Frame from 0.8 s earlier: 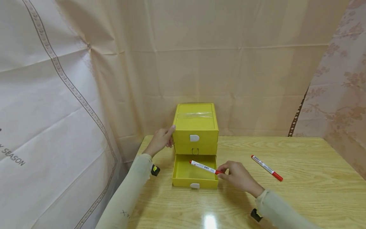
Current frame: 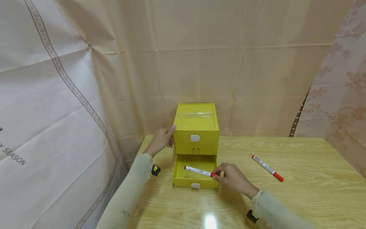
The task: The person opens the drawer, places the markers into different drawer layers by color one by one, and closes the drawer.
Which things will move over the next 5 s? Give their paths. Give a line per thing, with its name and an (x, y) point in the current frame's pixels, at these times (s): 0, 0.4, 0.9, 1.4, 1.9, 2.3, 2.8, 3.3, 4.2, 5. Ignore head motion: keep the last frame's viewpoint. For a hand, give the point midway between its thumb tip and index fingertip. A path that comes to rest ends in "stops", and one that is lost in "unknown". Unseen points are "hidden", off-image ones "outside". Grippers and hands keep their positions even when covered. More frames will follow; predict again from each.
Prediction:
right hand: (212, 176) (211, 177) (210, 177) (211, 176) (215, 174) (220, 172) (227, 172) (235, 171) (256, 170) (272, 172)

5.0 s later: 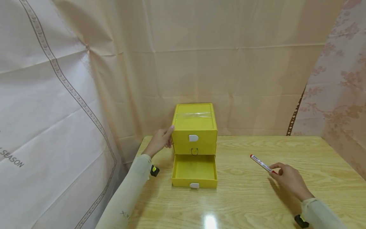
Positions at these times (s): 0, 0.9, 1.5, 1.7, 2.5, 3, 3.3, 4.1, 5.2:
white marker with red cap: (265, 167) (265, 167) (265, 167) (265, 167) (265, 167) (265, 167) (264, 166) (259, 165) (252, 164)
right hand: (270, 171) (274, 173) (275, 175) (275, 176) (272, 174) (273, 175) (272, 175) (268, 173) (262, 173)

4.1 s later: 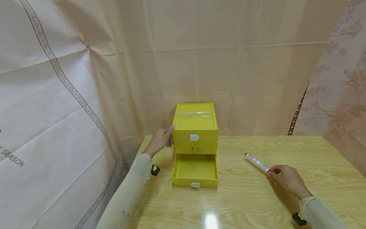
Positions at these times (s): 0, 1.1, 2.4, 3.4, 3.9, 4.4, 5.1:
white marker with red cap: (260, 165) (253, 164) (246, 163) (236, 163) (231, 164) (226, 164) (218, 165)
right hand: (269, 173) (262, 173) (255, 172) (246, 172) (241, 172) (236, 172) (228, 172)

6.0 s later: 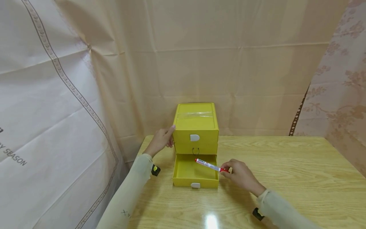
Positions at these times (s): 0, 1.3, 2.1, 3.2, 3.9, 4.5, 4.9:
white marker with red cap: (212, 166) (204, 170) (199, 179) stops
right hand: (221, 173) (213, 173) (210, 174) (213, 184) (205, 195) (200, 191) (199, 192)

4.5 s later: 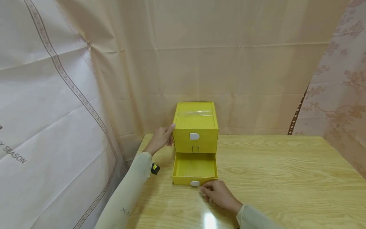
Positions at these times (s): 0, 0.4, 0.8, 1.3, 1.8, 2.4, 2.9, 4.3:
yellow drawer with white handle: (195, 171) (195, 171) (196, 171) (195, 170) (196, 168) (196, 166) (196, 164) (196, 160)
right hand: (199, 189) (198, 190) (198, 188) (197, 185) (198, 182) (198, 178) (198, 175) (198, 165)

